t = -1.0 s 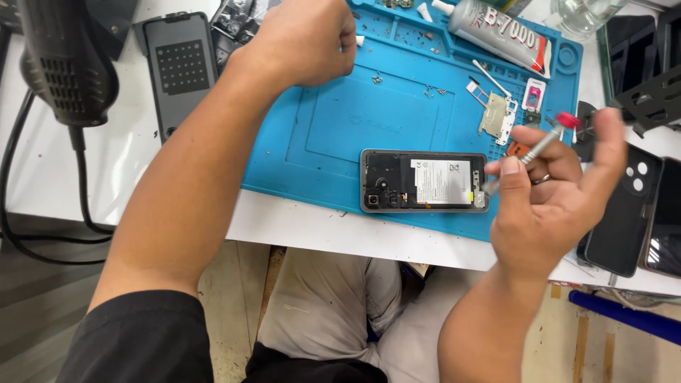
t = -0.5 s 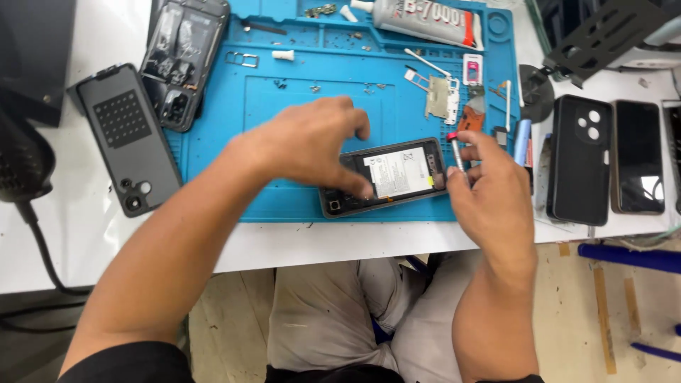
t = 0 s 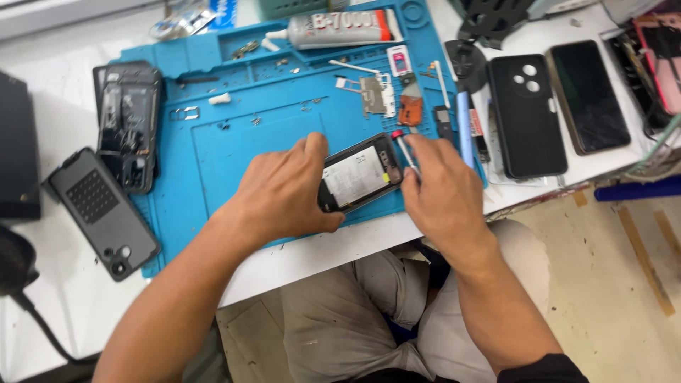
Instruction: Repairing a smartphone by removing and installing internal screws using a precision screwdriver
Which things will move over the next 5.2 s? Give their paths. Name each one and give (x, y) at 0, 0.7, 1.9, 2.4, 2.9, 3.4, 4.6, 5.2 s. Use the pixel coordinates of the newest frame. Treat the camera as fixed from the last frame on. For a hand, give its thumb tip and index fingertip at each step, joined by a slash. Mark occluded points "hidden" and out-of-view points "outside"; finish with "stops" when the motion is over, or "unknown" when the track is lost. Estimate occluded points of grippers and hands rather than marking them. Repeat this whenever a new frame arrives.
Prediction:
smartphone with cracked screen and open back: (356, 176) (340, 225) (412, 362) (410, 338) (395, 338) (343, 234) (371, 165) (367, 159)
gray charging cable: hidden hidden (540, 209) (570, 207) (556, 316) (616, 330) (426, 259) (412, 237)
left hand: (340, 224)/(317, 167) (296, 200)/(338, 196) outside/(452, 335) (437, 365)/(449, 318) (425, 355)/(434, 313) (346, 248)/(380, 169) (346, 129)/(407, 128) (350, 130)/(406, 124)
right hand: (411, 172)/(406, 137) (396, 218)/(380, 208) (556, 206)/(556, 195) (556, 217)/(553, 221) (546, 348)/(539, 354) (608, 363)/(622, 341) (427, 268)/(400, 258) (413, 240)/(396, 252)

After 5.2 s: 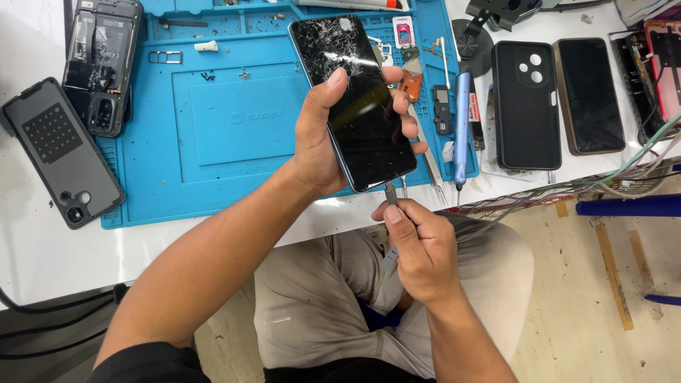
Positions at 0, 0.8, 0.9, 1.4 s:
gray charging cable: (394, 207) (393, 210) (390, 210) (381, 216)
left hand: (340, 73)/(401, 78) (363, 101)/(405, 83) (362, 101)/(407, 81) (312, 58)/(422, 69)
right hand: (393, 209)/(375, 223) (392, 208)/(376, 231) (389, 210)/(372, 231) (382, 219)/(361, 216)

